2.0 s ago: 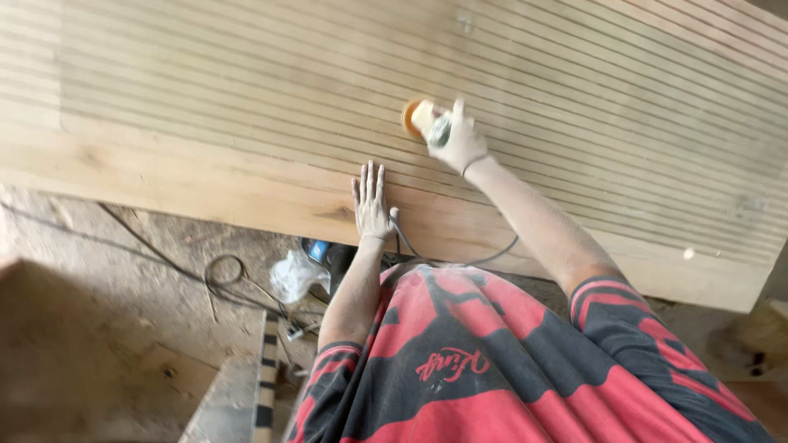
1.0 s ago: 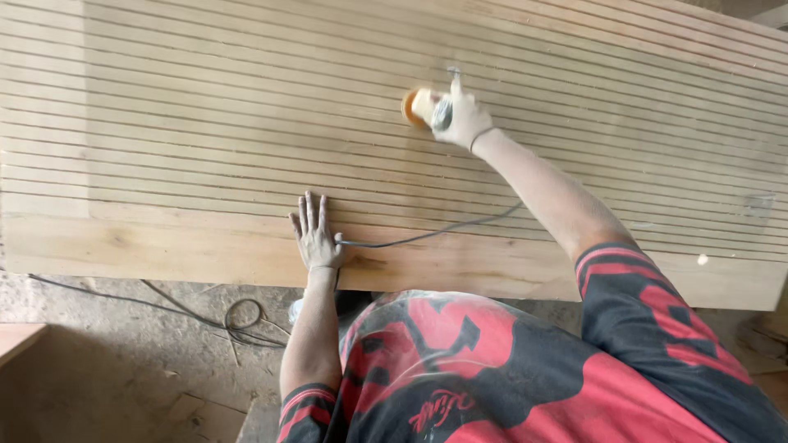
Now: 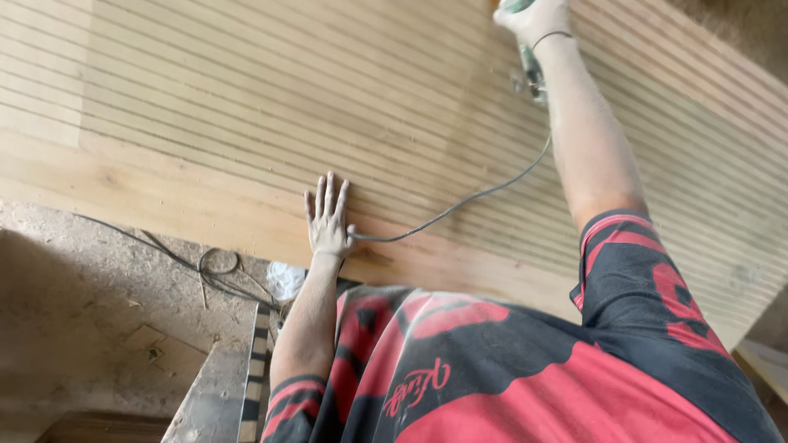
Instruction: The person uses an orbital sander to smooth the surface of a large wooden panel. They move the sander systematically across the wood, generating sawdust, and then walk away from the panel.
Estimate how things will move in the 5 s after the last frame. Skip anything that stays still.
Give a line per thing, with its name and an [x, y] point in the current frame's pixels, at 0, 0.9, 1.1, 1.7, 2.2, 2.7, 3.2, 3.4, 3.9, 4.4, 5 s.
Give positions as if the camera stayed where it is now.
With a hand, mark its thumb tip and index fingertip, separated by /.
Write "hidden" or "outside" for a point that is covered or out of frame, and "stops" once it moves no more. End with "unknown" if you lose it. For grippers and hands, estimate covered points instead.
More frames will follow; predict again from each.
corded sander with orange disc: hidden [433, 224] [455, 165] outside [455, 76] [402, 226] [402, 176] [422, 112] outside outside [359, 222]
left hand: [353, 229]/[344, 181] [351, 233]/[337, 186] [353, 232]/[339, 184] [355, 231]/[344, 183] [354, 232]/[333, 186] [341, 238]/[320, 192] [300, 195]/[269, 155] [300, 185]/[273, 148] [300, 181]/[275, 146] [306, 181]/[270, 145] [302, 186]/[264, 150]

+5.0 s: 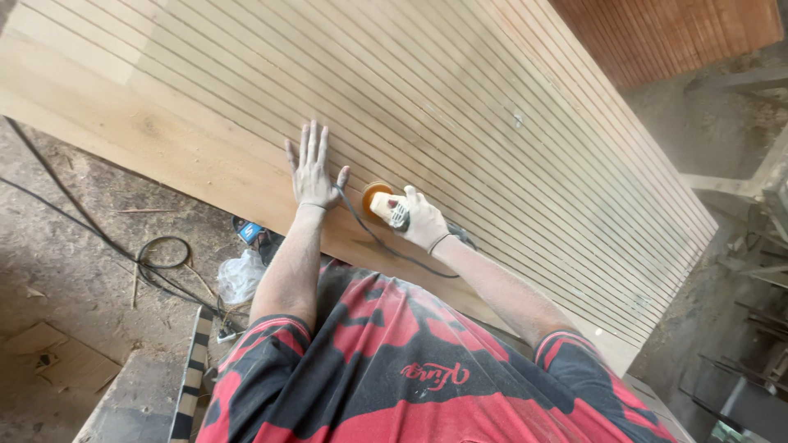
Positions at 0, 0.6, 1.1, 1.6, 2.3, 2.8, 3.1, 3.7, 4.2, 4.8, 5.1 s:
corded sander with orange disc: [393, 209] [468, 87] outside [444, 92] [379, 180] [455, 54] outside [432, 52] [354, 188] [420, 70] [467, 9]
left hand: [352, 167]/[324, 128] [352, 167]/[325, 127] [350, 166]/[328, 129] [350, 162]/[325, 126] [291, 178]/[287, 131] [290, 157]/[285, 106] [293, 162]/[289, 109] [290, 160]/[283, 106] [290, 155]/[273, 102] [297, 151]/[281, 105] [296, 149]/[283, 104]
right hand: [396, 222]/[409, 189] [455, 102]/[481, 76] outside [433, 103]/[460, 82] [370, 193]/[396, 169] [443, 64]/[471, 51] outside [454, 43]/[444, 37] [346, 203]/[374, 177] [405, 89]/[436, 66] outside

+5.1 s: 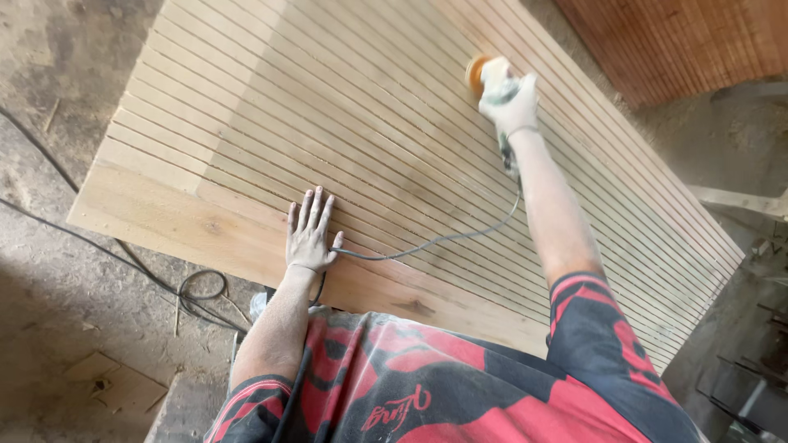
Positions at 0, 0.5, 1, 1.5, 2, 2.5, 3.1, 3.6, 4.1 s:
corded sander with orange disc: [499, 90] [518, 49] [403, 213] [394, 226] [468, 97] [442, 129] [413, 165] [359, 252] [423, 129]
left hand: [341, 235]/[329, 196] [339, 234]/[329, 195] [334, 234]/[310, 195] [336, 233]/[314, 193] [336, 229]/[317, 192] [337, 227]/[319, 191] [335, 232]/[316, 194] [298, 251]/[297, 205] [295, 230]/[293, 178]
right hand: [531, 70]/[509, 69] [507, 31]/[527, 27] [390, 224]/[420, 205] [389, 240]/[410, 213] [459, 98]/[481, 85] unknown

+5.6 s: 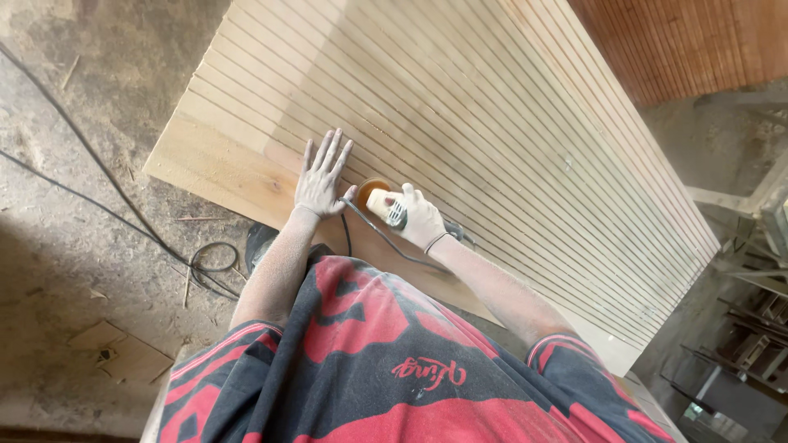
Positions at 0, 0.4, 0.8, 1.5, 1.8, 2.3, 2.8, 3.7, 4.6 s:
corded sander with orange disc: [389, 209] [426, 128] [499, 19] [449, 38] [383, 142] [387, 162] outside [401, 96] [416, 44]
left hand: [358, 188]/[348, 139] [360, 185]/[349, 137] [356, 179]/[349, 137] [344, 189]/[347, 134] [344, 174]/[324, 128] [217, 157]/[178, 120] [174, 107]/[162, 103] [172, 113]/[171, 116] [175, 119]/[175, 126]
right hand: [391, 223]/[400, 188] [418, 139]/[443, 116] [480, 31]/[514, 4] [434, 50]/[464, 28] [374, 153]/[401, 130] [384, 180]/[406, 149] [466, 22]/outside [393, 108]/[423, 80] [402, 67]/[435, 34]

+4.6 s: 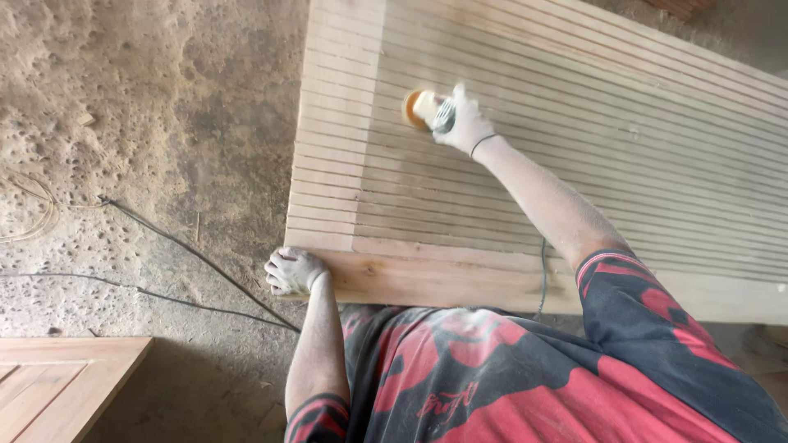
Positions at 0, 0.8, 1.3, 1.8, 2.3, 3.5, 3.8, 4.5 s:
corded sander with orange disc: [436, 113] [436, 27] [398, 226] [393, 148] [422, 4] [343, 151] [349, 26] outside
right hand: [432, 135]/[449, 97] outside [404, 242]/[411, 203] [399, 170]/[410, 133] [412, 22]/outside [344, 166]/[348, 130] [346, 53]/[358, 10] outside

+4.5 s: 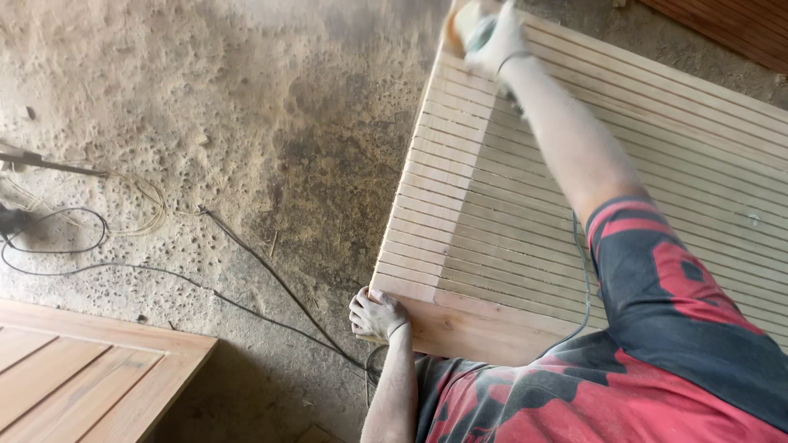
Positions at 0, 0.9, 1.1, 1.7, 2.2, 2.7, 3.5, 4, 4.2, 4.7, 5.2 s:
corded sander with orange disc: [477, 33] [454, 200] [504, 141] [457, 229] [574, 280] [632, 339] [585, 327] outside outside outside outside
left hand: [373, 288]/[366, 288] [372, 294]/[363, 292] [372, 292]/[363, 291] [368, 290]/[362, 289] [367, 294]/[362, 292] [371, 293]/[364, 292] [433, 344]/[415, 320] outside outside outside outside
right hand: [466, 49]/[487, 26] [456, 221]/[469, 184] [494, 159]/[523, 128] [453, 237]/[475, 216] [609, 264]/[588, 270] [668, 317]/[656, 306] [617, 315]/[598, 331] outside outside outside outside

